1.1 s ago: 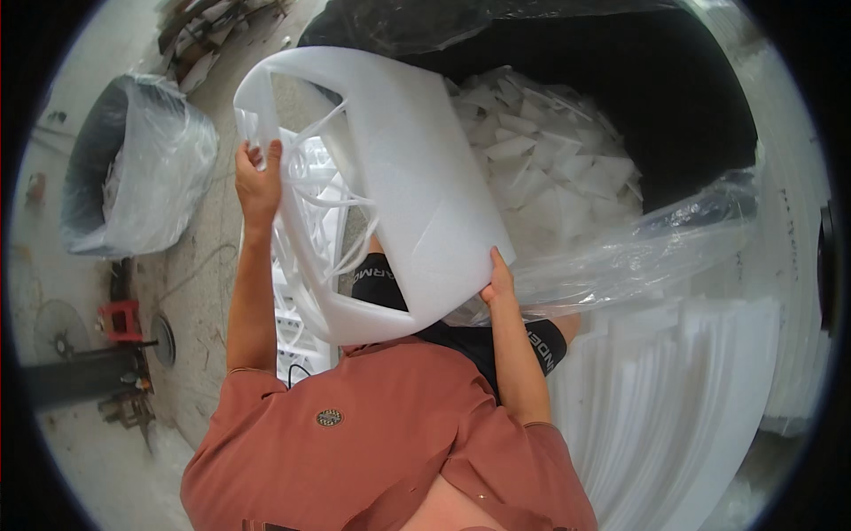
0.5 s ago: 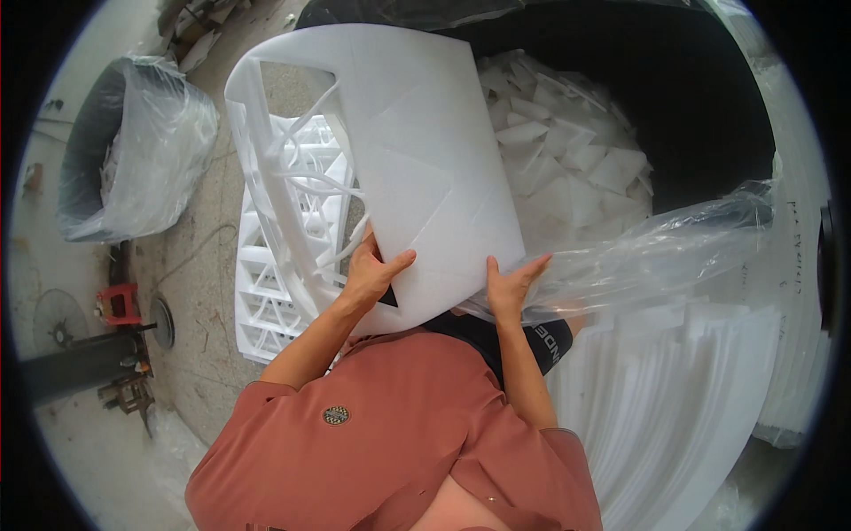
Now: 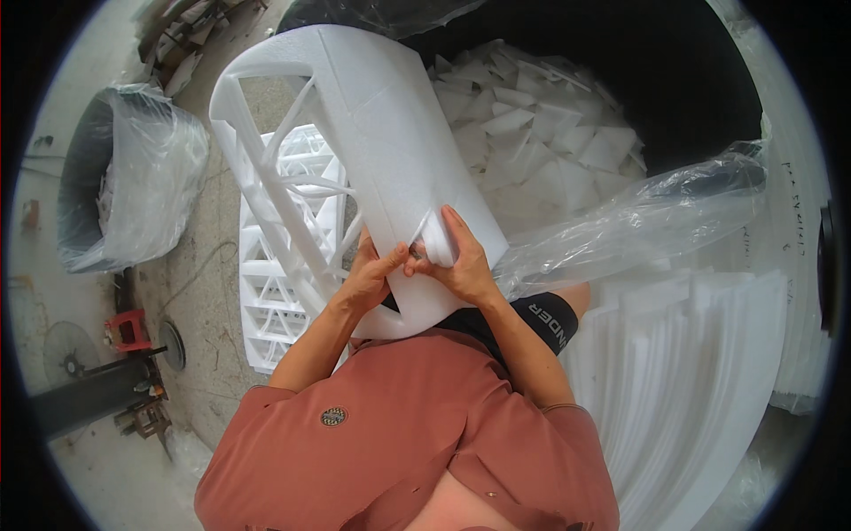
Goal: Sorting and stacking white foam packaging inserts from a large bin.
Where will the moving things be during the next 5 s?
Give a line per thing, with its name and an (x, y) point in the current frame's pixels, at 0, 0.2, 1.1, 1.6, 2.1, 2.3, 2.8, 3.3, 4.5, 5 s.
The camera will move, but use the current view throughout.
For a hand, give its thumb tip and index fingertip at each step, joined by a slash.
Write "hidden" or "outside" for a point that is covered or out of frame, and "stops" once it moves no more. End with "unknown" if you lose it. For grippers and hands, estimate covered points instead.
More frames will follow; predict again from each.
white die-cut foam sheets: (359, 179) (359, 175) (360, 168) (352, 186) (361, 169) (368, 154) (372, 148) (368, 177) (364, 175) (361, 174)
large triangular foam offcut: hidden hidden (405, 187) (404, 193) (645, 112) (644, 131) hidden hidden hidden hidden
small triangular foam offcut: hidden hidden hidden hidden hidden (405, 151) (571, 115) hidden hidden hidden
left hand: (402, 241)/(405, 227) (401, 230)/(406, 227) (365, 249)/(405, 228) (359, 214)/(326, 184) (346, 144)/(340, 136) (359, 163)/(375, 142) (339, 155)/(345, 137) (374, 192)/(383, 132) (415, 233)/(411, 220) (425, 241)/(436, 229)
right hand: (413, 269)/(447, 206) (435, 245)/(447, 217) (414, 239)/(443, 176) (413, 217)/(427, 177) (535, 146)/(568, 125) (377, 192)/(437, 118) (578, 110)/(560, 104) (446, 142)/(457, 91) (446, 269)/(484, 217) (430, 271)/(460, 218)

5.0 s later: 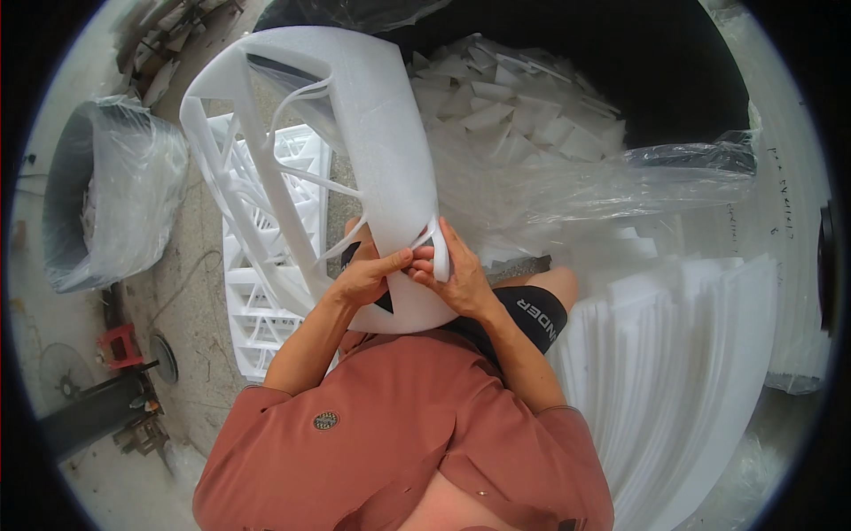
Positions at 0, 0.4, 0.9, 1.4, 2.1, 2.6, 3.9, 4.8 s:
white die-cut foam sheets: (339, 179) (340, 167) (332, 186) (348, 172) (355, 179) (383, 185) (369, 191) (359, 145)
small triangular foam offcut: (437, 251) (576, 182) hidden hidden hidden hidden hidden hidden
large triangular foam offcut: hidden hidden (384, 222) (509, 157) hidden hidden hidden hidden
left hand: (407, 245)/(418, 231) (382, 237)/(378, 227) (336, 267)/(402, 248) (371, 258)/(382, 251) (368, 171)/(346, 166) (412, 147)/(424, 137) (387, 145)/(434, 134) (353, 39)/(347, 40)
right hand: (414, 275)/(442, 219) (572, 182)/(565, 179) (381, 280)/(392, 195) (528, 172)/(514, 149) (444, 176)/(446, 157) (405, 199)/(478, 135) (426, 140)/(458, 84) (453, 288)/(454, 234)

